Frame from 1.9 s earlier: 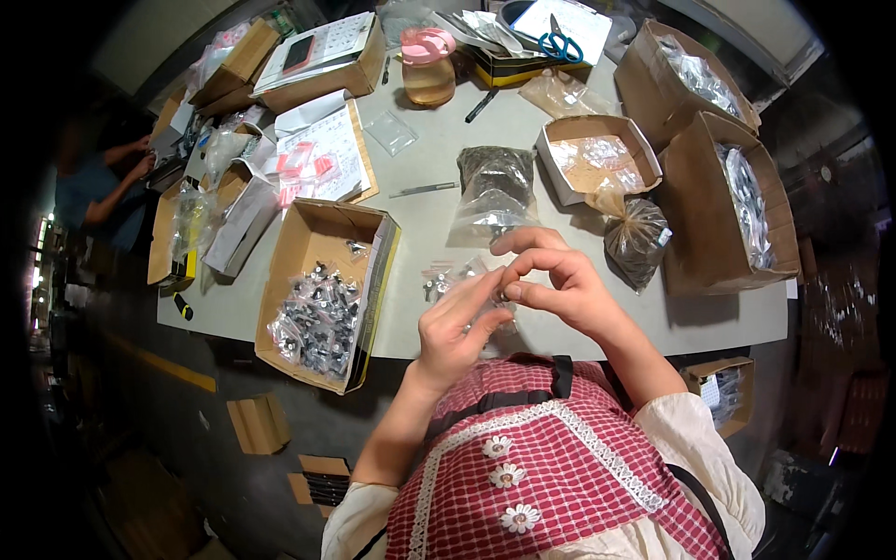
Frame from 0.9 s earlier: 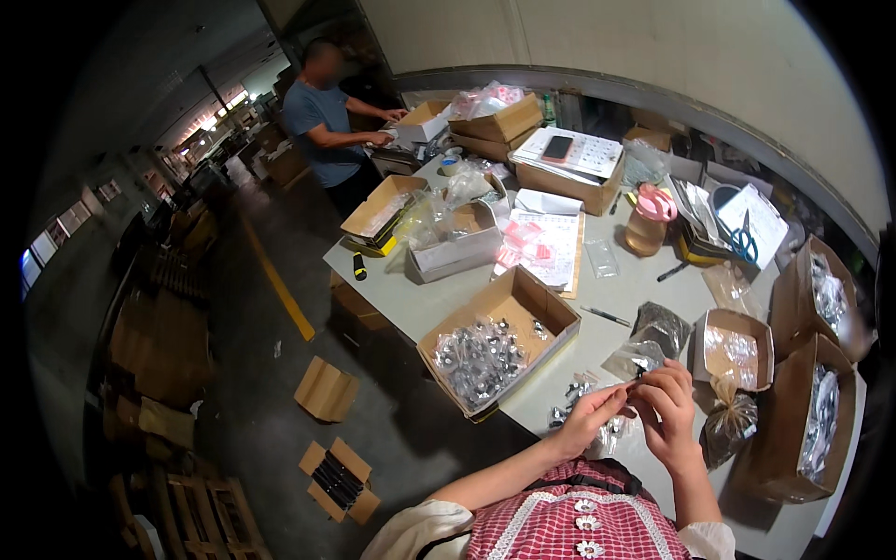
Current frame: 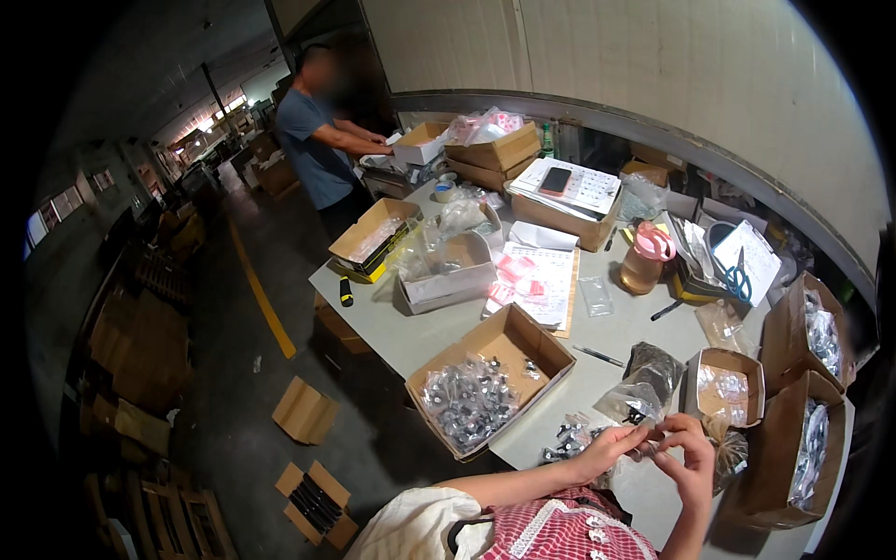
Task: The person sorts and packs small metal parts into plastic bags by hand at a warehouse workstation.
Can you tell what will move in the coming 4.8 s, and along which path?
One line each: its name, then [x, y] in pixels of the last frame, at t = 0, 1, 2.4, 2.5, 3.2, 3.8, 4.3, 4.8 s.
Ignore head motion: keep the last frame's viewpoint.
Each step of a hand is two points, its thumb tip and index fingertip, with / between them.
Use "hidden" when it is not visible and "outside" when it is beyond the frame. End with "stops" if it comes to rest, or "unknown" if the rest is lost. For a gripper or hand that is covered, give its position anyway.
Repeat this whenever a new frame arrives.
small clear zip bag of metal parts: [648, 445] [625, 442] [615, 461] [614, 458] hidden hidden hidden hidden
left hand: [644, 428]/[661, 437] [622, 433]/[620, 428] [608, 445]/[608, 441] [594, 440]/[596, 436] [502, 492]/[503, 488] unknown
right hand: [658, 463]/[663, 452] [633, 445]/[638, 439] [618, 460]/[618, 439] [625, 455]/[624, 442] [639, 434]/[628, 424] [632, 456]/[622, 454] [637, 461]/[630, 455] [642, 445]/[633, 441]

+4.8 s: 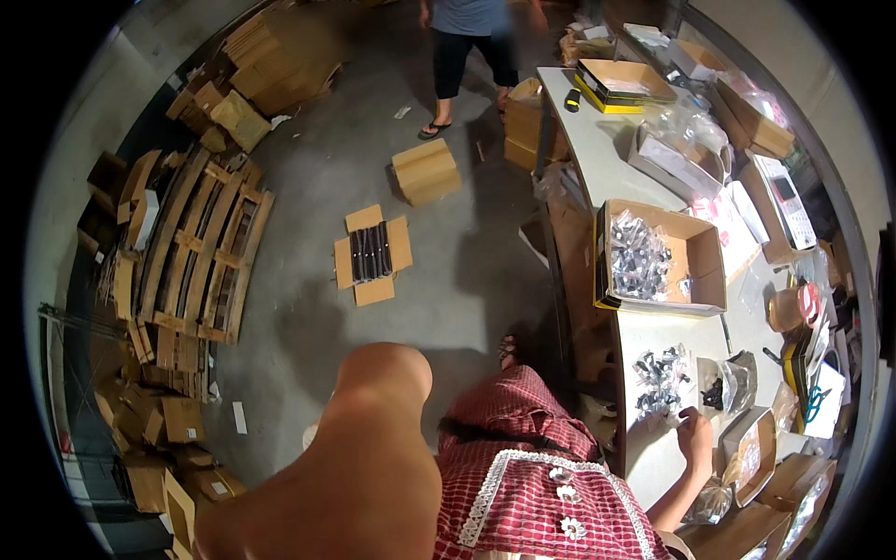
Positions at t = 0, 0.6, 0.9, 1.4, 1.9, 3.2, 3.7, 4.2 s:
left hand: outside [463, 201]/[471, 207] [463, 227]/[467, 227] [487, 163]/[497, 157] [541, 86]/[549, 84] [663, 60]/[666, 56] [647, 59]/[646, 53] [647, 56]/[646, 52]
right hand: [687, 424]/[683, 415] [705, 402]/[718, 384] [639, 209]/[635, 191] [627, 139]/[623, 125] [646, 97]/[645, 86] [653, 109]/[680, 109] stops

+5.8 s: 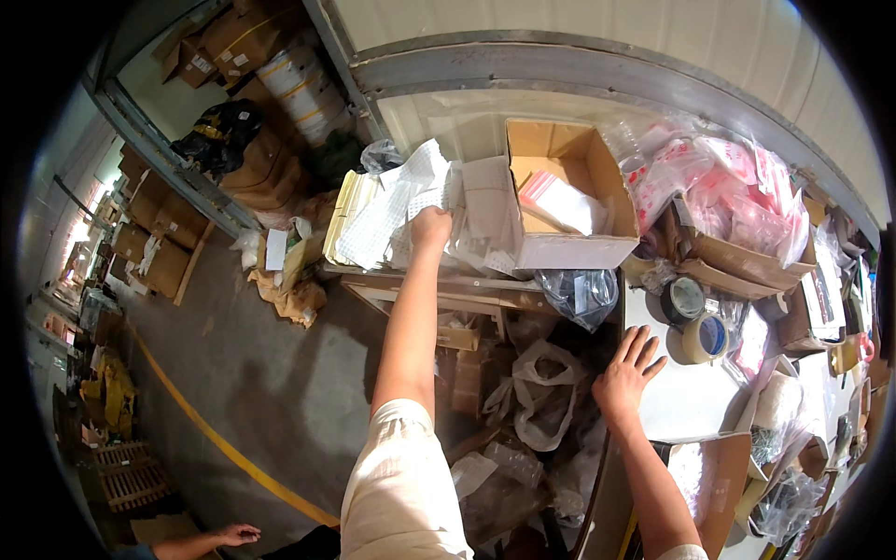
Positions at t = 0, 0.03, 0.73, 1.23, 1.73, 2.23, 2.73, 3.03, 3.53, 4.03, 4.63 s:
crumpled gridded paper sheets: [392, 203] [394, 202] [343, 224] [327, 234] stops
left hand: [445, 215]/[444, 218] [445, 215]/[445, 217] [396, 217]/[396, 220] [411, 231]/[398, 212] [425, 226]/[417, 200] [414, 231]/[428, 222] [441, 272]/[425, 235] [445, 270]/[423, 235] [389, 245]/[389, 238] [381, 264]/[389, 246] [412, 256]/[416, 270]

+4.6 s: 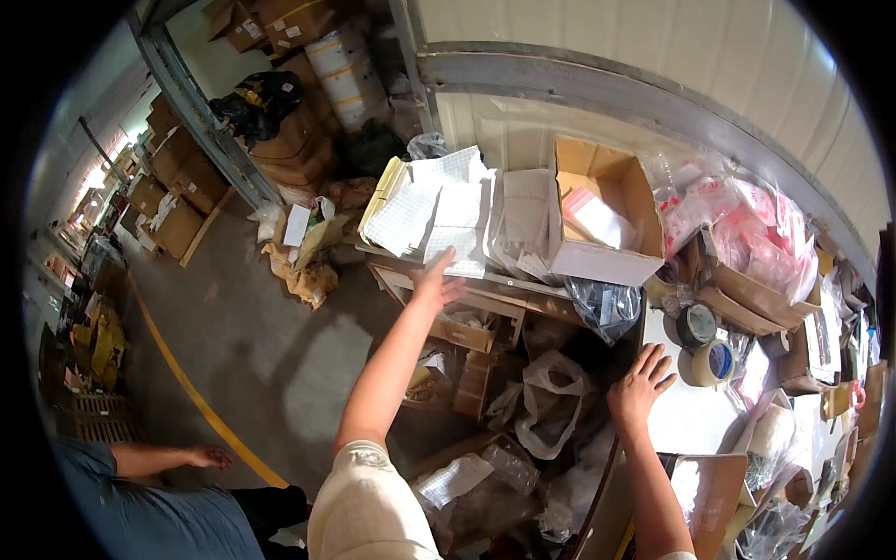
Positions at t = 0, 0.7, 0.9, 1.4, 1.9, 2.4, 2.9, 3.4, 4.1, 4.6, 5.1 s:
left hand: [449, 247]/[447, 262] [485, 265]/[486, 279] [487, 270]/[486, 280] [451, 264]/[452, 268] [451, 239]/[452, 250] [312, 552]/[416, 542] unknown

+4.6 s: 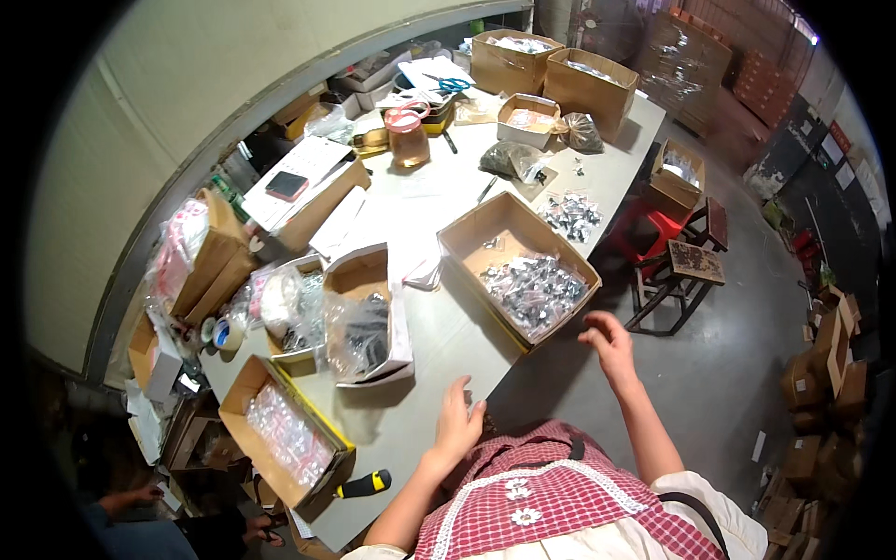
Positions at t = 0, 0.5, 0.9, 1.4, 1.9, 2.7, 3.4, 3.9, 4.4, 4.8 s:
left hand: [483, 403]/[470, 379] [486, 327]/[470, 321] [478, 314]/[451, 320] [549, 291]/[528, 286] [549, 285]/[530, 281] [538, 304]/[526, 302] [507, 248]/[495, 246] [482, 267]/[474, 265] [476, 266]/[466, 256] [482, 251]/[472, 246]
right hand: [590, 336]/[589, 321] [596, 244]/[590, 247] [580, 188]/[580, 182] [575, 173]/[570, 166] [569, 176]/[553, 164] [563, 173]/[551, 168] [559, 177]/[559, 174] [560, 170]/[561, 168] [530, 135]/[522, 130] [524, 140]/[521, 141]

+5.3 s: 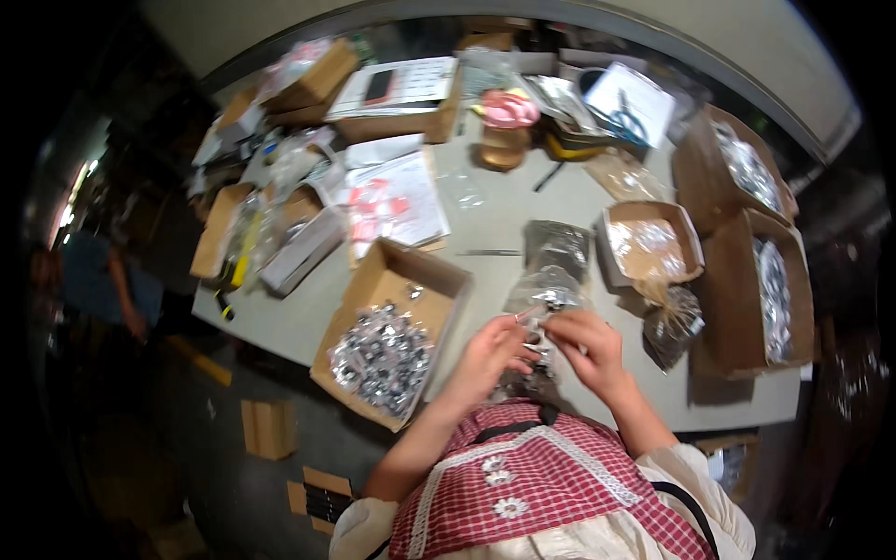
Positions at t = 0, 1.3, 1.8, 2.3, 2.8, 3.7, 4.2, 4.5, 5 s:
small clear zip bag: [535, 329] [510, 345] [525, 356] [518, 360] [526, 360] [534, 365] [524, 372] [525, 375] [515, 374]
left hand: [515, 333]/[520, 318] [511, 361]/[498, 363] [519, 358]/[516, 362] [516, 378]/[505, 344] [514, 386]/[508, 365] [522, 377]/[516, 353] [525, 384]/[517, 358] [525, 387]/[520, 361] [505, 374]/[523, 361]
right hand: [560, 338]/[552, 320] [511, 357]/[530, 356] [524, 356]/[538, 363] [526, 354]/[527, 341] [543, 350]/[541, 343] [552, 356]/[549, 353] [537, 371]/[530, 365] [539, 377]/[529, 366] [527, 381]/[520, 366]

